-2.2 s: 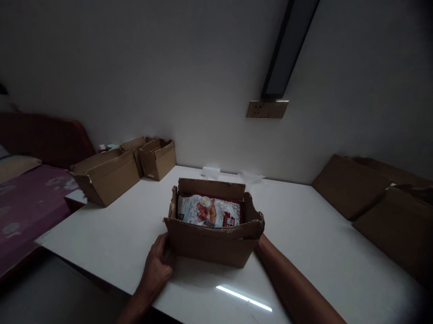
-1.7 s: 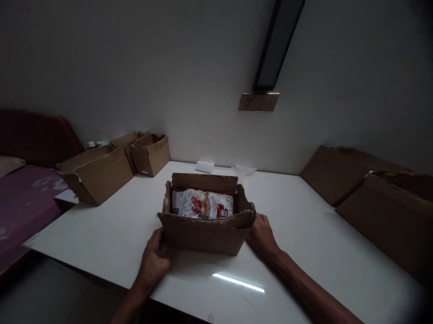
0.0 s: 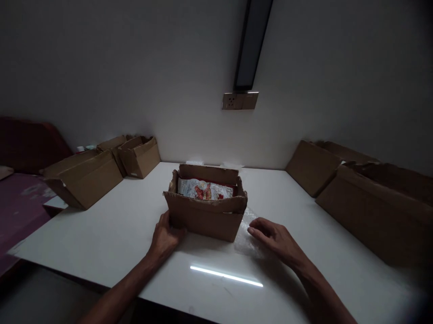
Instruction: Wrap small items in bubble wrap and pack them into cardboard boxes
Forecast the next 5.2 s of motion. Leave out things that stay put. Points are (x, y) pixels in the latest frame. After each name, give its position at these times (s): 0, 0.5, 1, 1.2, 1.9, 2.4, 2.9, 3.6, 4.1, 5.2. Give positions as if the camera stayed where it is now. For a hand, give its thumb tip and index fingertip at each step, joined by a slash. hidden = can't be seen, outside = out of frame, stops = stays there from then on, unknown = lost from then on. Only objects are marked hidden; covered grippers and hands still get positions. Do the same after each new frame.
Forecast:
cardboard box with white snack bag: (206, 204) (195, 199) stops
bubble wrap sheet: (250, 234) (244, 217) (242, 224) (236, 248) (242, 236) (224, 250) (228, 273) (208, 258) (204, 263) (202, 264)
left hand: (182, 228)/(176, 209) (173, 217)/(166, 203) (176, 219)/(169, 203) (175, 219)/(170, 203) (188, 260)/(192, 245) (212, 259)/(213, 238) (208, 287)/(217, 288) (165, 274)/(181, 269) (153, 293)/(169, 275) (150, 318)/(159, 319)
right hand: (249, 228)/(249, 231) (230, 232)/(225, 214) (240, 236)/(243, 244) (237, 236)/(235, 240) (246, 229)/(243, 230) (234, 239)/(235, 245) (238, 248)/(230, 233) (244, 252)/(242, 252) (242, 263)/(237, 259) (196, 281)/(190, 276)

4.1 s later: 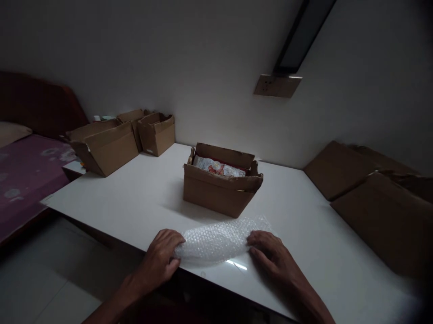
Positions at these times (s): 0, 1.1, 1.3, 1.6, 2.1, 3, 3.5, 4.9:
cardboard box with white snack bag: (221, 182) (221, 182) (221, 182) (221, 182) (221, 182) (221, 182) (216, 166) (221, 165)
bubble wrap sheet: (218, 241) (218, 242) (221, 249) (222, 261) (220, 264) (212, 259) (219, 239) (218, 237)
left hand: (170, 257)/(186, 245) (169, 275)/(178, 278) (174, 280)/(181, 286) (178, 295)/(182, 303) (179, 310)/(181, 319) (193, 297)/(185, 302) (199, 278)/(203, 281) (203, 278)/(203, 281)
right hand: (253, 248)/(248, 244) (210, 255)/(204, 250) (213, 256)/(206, 251) (228, 250)/(223, 238) (235, 234)/(233, 235) (209, 222)/(205, 213) (217, 198)/(214, 199) (235, 204)/(232, 207)

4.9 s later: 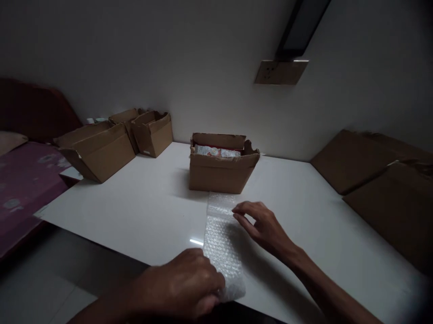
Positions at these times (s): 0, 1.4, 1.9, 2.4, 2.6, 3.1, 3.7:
bubble wrap sheet: (224, 247) (218, 221) (218, 230) (215, 245) (219, 241) (215, 250) (247, 228)
left hand: (210, 296)/(210, 300) (208, 250)/(216, 242) (209, 259)/(218, 248) (204, 245)/(207, 235) (199, 249)/(196, 232) (209, 250)/(202, 220) (214, 164)/(219, 160)

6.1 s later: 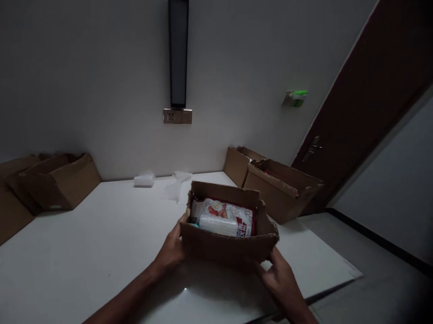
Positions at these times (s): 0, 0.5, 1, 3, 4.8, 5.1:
cardboard box with white snack bag: (226, 225) (228, 187) (226, 170) hidden (214, 170) (214, 170)
cardboard box with red packets: (62, 182) (62, 182) (62, 182) (24, 252) (105, 246) (134, 210)
bubble wrap sheet: (143, 181) (143, 181) (143, 181) (143, 181) (143, 181) (161, 198)
left hand: (198, 239)/(194, 219) (214, 203)/(208, 190) (215, 190)/(213, 177) outside (85, 284)/(77, 268) (116, 238)/(110, 224)
right hand: (248, 252)/(250, 235) (236, 208)/(241, 199) (229, 196)/(234, 189) (185, 206)/(188, 204) (187, 239)/(181, 222) (164, 216)/(162, 207)

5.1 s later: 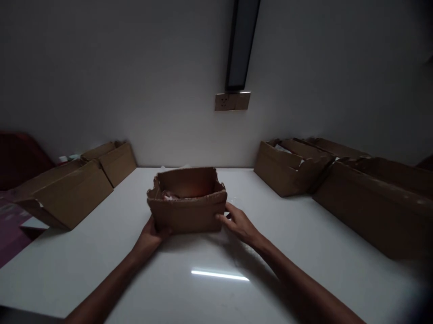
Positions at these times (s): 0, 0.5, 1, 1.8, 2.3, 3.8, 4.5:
cardboard box with red packets: (187, 202) (192, 193) (192, 193) (192, 193) (192, 193) (199, 244) (198, 241)
bubble wrap sheet: (172, 198) (241, 239) (216, 280) (201, 295) (197, 288) hidden (194, 222)
left hand: (171, 225)/(165, 210) (168, 229)/(163, 214) (205, 311)/(211, 273) (196, 311)/(204, 287) (182, 301)/(173, 268) (171, 277)/(190, 276) (169, 281)/(187, 280)
right hand: (217, 214)/(213, 204) (247, 265)/(239, 246) outside/(215, 292) (231, 307)/(220, 296) (215, 294)/(207, 284) unknown

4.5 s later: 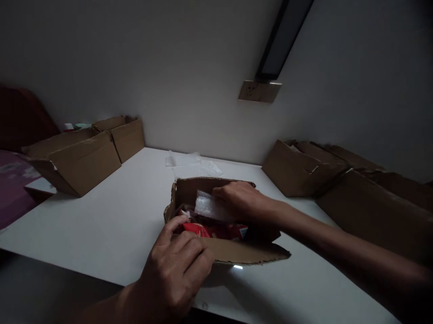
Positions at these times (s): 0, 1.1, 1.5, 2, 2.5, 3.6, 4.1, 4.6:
cardboard box with red packets: (222, 225) (217, 222) (208, 214) (247, 228) (369, 257) (333, 208) stops
cardboard box with white and purple packs: (74, 162) (74, 162) (74, 162) (74, 162) (74, 162) (74, 162) (70, 161) (138, 226)
left hand: (201, 256)/(216, 257) (165, 247)/(156, 220) (187, 232)/(178, 209) (211, 240)/(205, 213) (292, 231)/(284, 210) (192, 199)/(194, 190) (92, 146)/(86, 140) (144, 218)/(156, 217)
right hand: (222, 200)/(219, 203) (287, 212)/(278, 201) (245, 242)/(240, 221) (283, 267)/(283, 241) outside/(396, 303) unknown

